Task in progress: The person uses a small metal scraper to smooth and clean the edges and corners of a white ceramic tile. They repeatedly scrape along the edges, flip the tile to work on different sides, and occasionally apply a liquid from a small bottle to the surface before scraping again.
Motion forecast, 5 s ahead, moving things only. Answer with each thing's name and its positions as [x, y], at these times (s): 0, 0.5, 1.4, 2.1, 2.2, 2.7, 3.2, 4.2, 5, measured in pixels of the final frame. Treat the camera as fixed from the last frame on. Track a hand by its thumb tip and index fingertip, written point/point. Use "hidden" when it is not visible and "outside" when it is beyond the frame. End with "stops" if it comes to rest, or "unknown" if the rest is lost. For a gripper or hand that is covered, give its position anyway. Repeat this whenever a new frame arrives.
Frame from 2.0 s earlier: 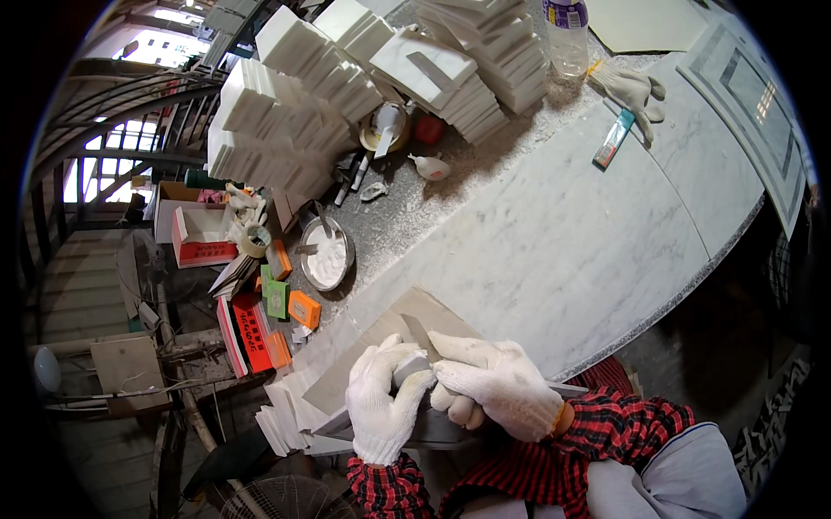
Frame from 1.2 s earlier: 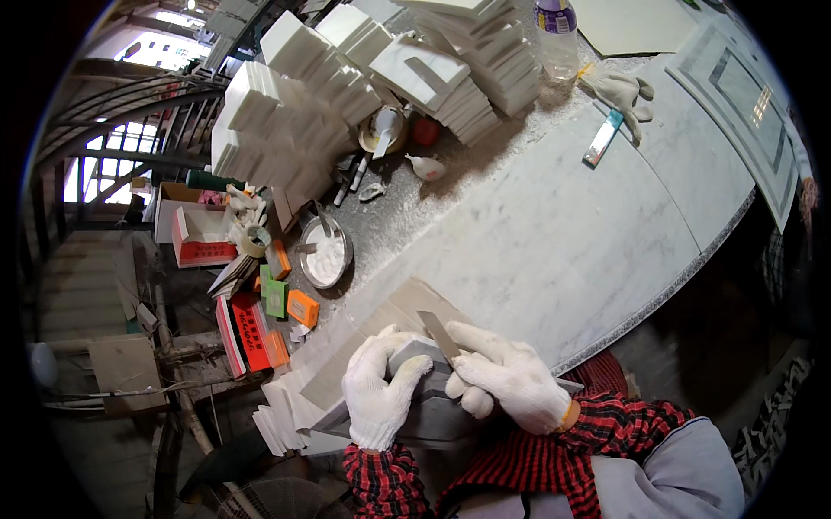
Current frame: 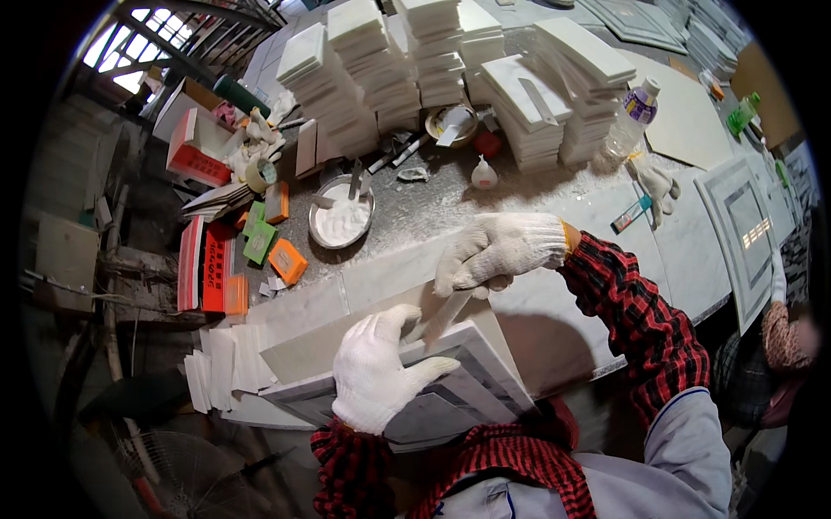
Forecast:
small metal scraper blade: [444, 317] [422, 325] [441, 352] [457, 337] [459, 336] [462, 309] [445, 335] [438, 327] [472, 299]
left hand: [446, 365]/[413, 317] [434, 373]/[399, 343] [428, 377]/[402, 352] [426, 379]/[406, 354] [430, 378]/[405, 355] [428, 382]/[404, 351] [428, 382]/[405, 351] [425, 372]/[398, 344] [425, 373]/[403, 346]
right hand: [459, 288]/[445, 290] [439, 297]/[424, 300] [462, 318]/[440, 325] [474, 305]/[455, 309] [480, 302]/[460, 306] [483, 284]/[470, 286] [467, 304]/[449, 309] [458, 300]/[450, 307] [493, 267]/[478, 272]

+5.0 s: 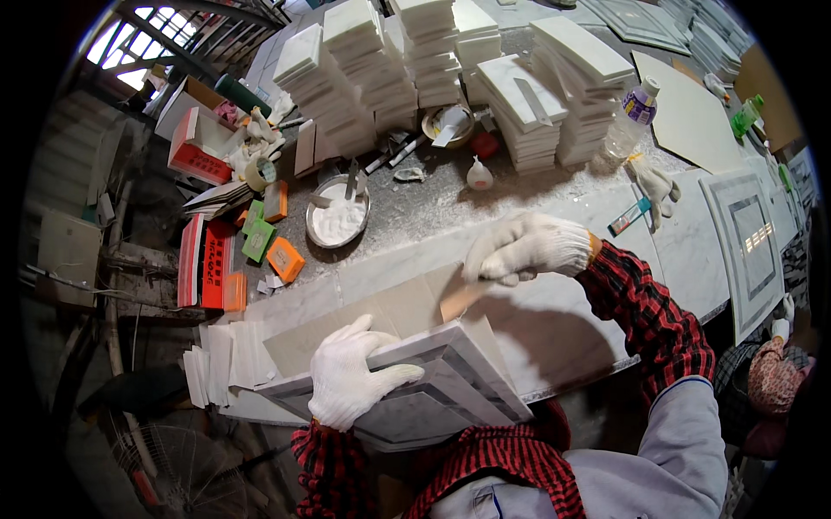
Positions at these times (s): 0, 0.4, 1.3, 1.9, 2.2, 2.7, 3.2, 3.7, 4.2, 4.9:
small metal scraper blade: [464, 300] [497, 286] [511, 304] [456, 291] [435, 310] [470, 301] [429, 317] [432, 319] [425, 332] [433, 306]
left hand: [416, 372]/[394, 345] [423, 360]/[413, 326] [435, 280]/[437, 280] [393, 255]/[378, 226] [389, 259]/[383, 232] [389, 260]/[396, 240] [382, 260]/[399, 238] [400, 269]/[420, 259] [385, 264]/[405, 252] [342, 254]/[379, 236]
right hand: [485, 268]/[470, 273] [518, 300]/[503, 289] [531, 326]/[519, 312] [491, 280]/[475, 288] [454, 282]/[454, 291] [488, 275]/[475, 279] [444, 293]/[439, 298] [449, 298]/[448, 303] [451, 305]/[446, 306] [441, 287]/[438, 290]

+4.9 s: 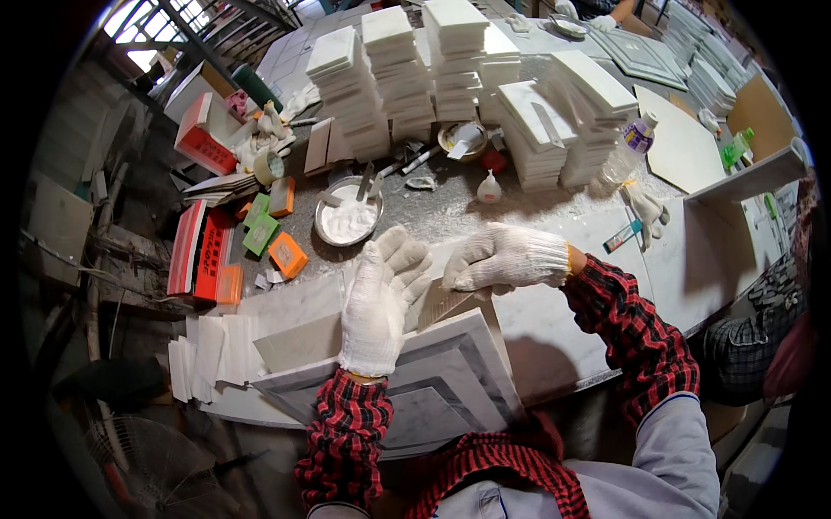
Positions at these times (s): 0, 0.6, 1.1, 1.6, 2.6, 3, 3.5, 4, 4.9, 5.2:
small metal scraper blade: [448, 304] [444, 285] [447, 290] [431, 327] [440, 339] [427, 350] [456, 335] [501, 326] [454, 266] [435, 284]
left hand: [368, 245]/[399, 234] [373, 263]/[386, 245] [420, 369]/[398, 327] [421, 373]/[402, 339] [420, 378]/[404, 353] [419, 373]/[399, 353] [421, 376]/[403, 354] [420, 375]/[398, 350] [404, 378]/[389, 338] [405, 375]/[392, 337]
right hand: [458, 285]/[453, 289] [471, 280]/[459, 283] [468, 279]/[459, 283] [438, 299]/[429, 304] [460, 310]/[444, 315] [449, 319]/[432, 321] [473, 308]/[454, 311] [513, 293]/[497, 296] [482, 313]/[463, 302] [473, 317]/[457, 306]

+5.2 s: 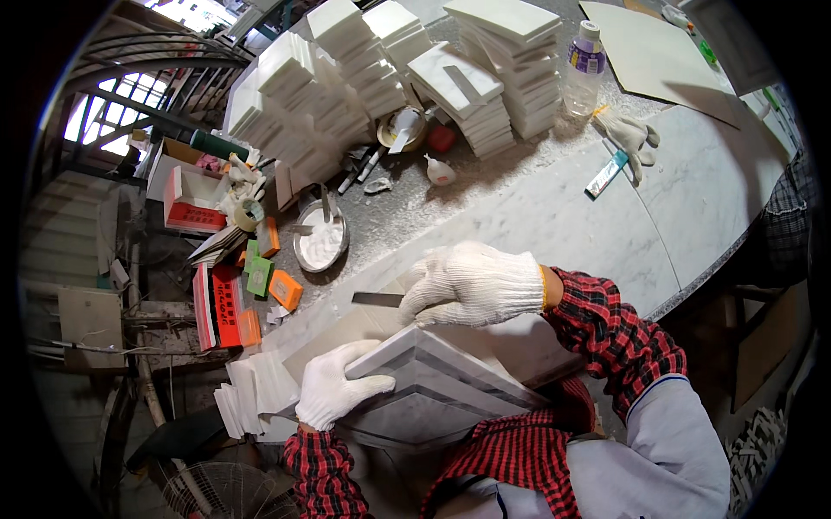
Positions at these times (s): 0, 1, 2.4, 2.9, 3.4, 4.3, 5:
white marble tile with grey inlay: [418, 396] [413, 397] [414, 406] [409, 409] [392, 408] [410, 408] [408, 403]
small metal scraper blade: [379, 300] [483, 309] [392, 332] [391, 332] [389, 343] [325, 246] [341, 230]
left hand: [391, 383]/[376, 349] [383, 374]/[369, 349] [365, 386]/[369, 373] [357, 371]/[342, 346] [358, 383]/[326, 340] [357, 359]/[329, 324] [364, 353]/[341, 316]
right hand: [426, 322]/[410, 314] [479, 379]/[481, 340] [409, 369]/[418, 352] [414, 369]/[421, 355] [417, 386]/[414, 365] [359, 272]/[336, 258] [352, 224]/[351, 220]

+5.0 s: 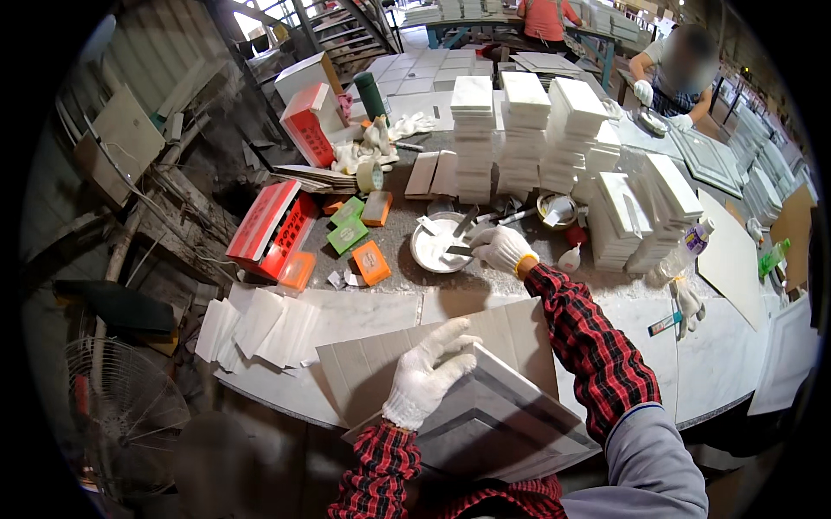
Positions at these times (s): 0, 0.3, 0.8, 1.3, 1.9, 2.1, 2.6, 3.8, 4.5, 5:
small metal scraper blade: [461, 250] [457, 253] [475, 244] [510, 307] [512, 354] [514, 370] [519, 377] [510, 380] stops
left hand: [468, 362]/[463, 321] [471, 366]/[467, 325] [470, 367]/[457, 322] [461, 371]/[459, 323] [467, 373]/[464, 329] [474, 381]/[477, 335] [478, 381]/[480, 339] stops
right hand: [476, 252]/[472, 249] [471, 256]/[468, 253] [493, 244]/[486, 247] [540, 296]/[530, 301] [550, 367]/[539, 364] [550, 388]/[543, 379] [549, 401]/[544, 392] [532, 409]/[534, 393] stops

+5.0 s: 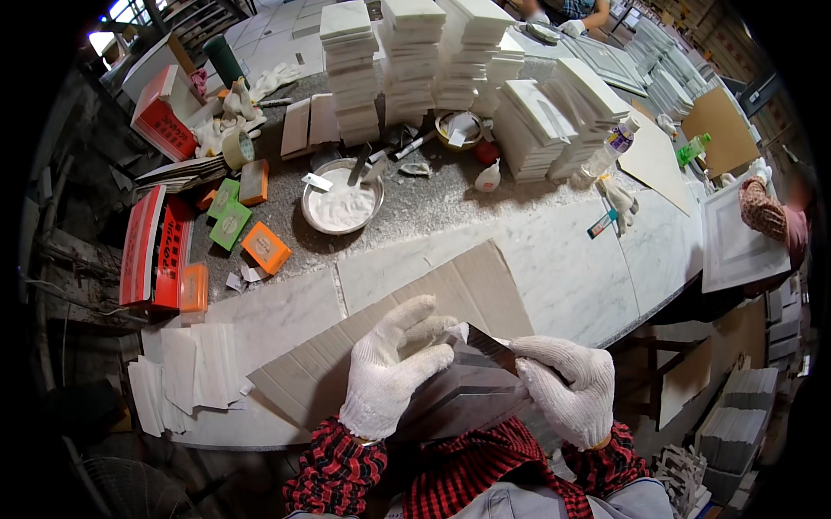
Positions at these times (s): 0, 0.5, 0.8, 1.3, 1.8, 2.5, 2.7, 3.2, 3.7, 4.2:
small metal scraper blade: [490, 346] [494, 340] [496, 311] [393, 189] [364, 195] [379, 199] stops
small white squeeze bottle with nozzle: [488, 178] [488, 178] [488, 178] [488, 178] [488, 178] [488, 178] [485, 180] [544, 303] [530, 316] [520, 318]
left hand: [446, 354]/[431, 303] [446, 353]/[431, 302] [445, 353]/[429, 302] [444, 342]/[427, 296] [438, 337]/[421, 292] [424, 338]/[406, 292] [426, 335]/[406, 291] [439, 339]/[418, 293] [443, 342]/[422, 289] [446, 340]/[422, 288]
right hand: [526, 362]/[514, 341] [528, 359]/[520, 340] [537, 325]/[526, 317] [422, 184]/[417, 189] [377, 193]/[378, 190] [489, 199]/[503, 175] [475, 189]/[484, 170] [542, 311]/[521, 286] [532, 312]/[518, 300] [525, 308]/[513, 298]

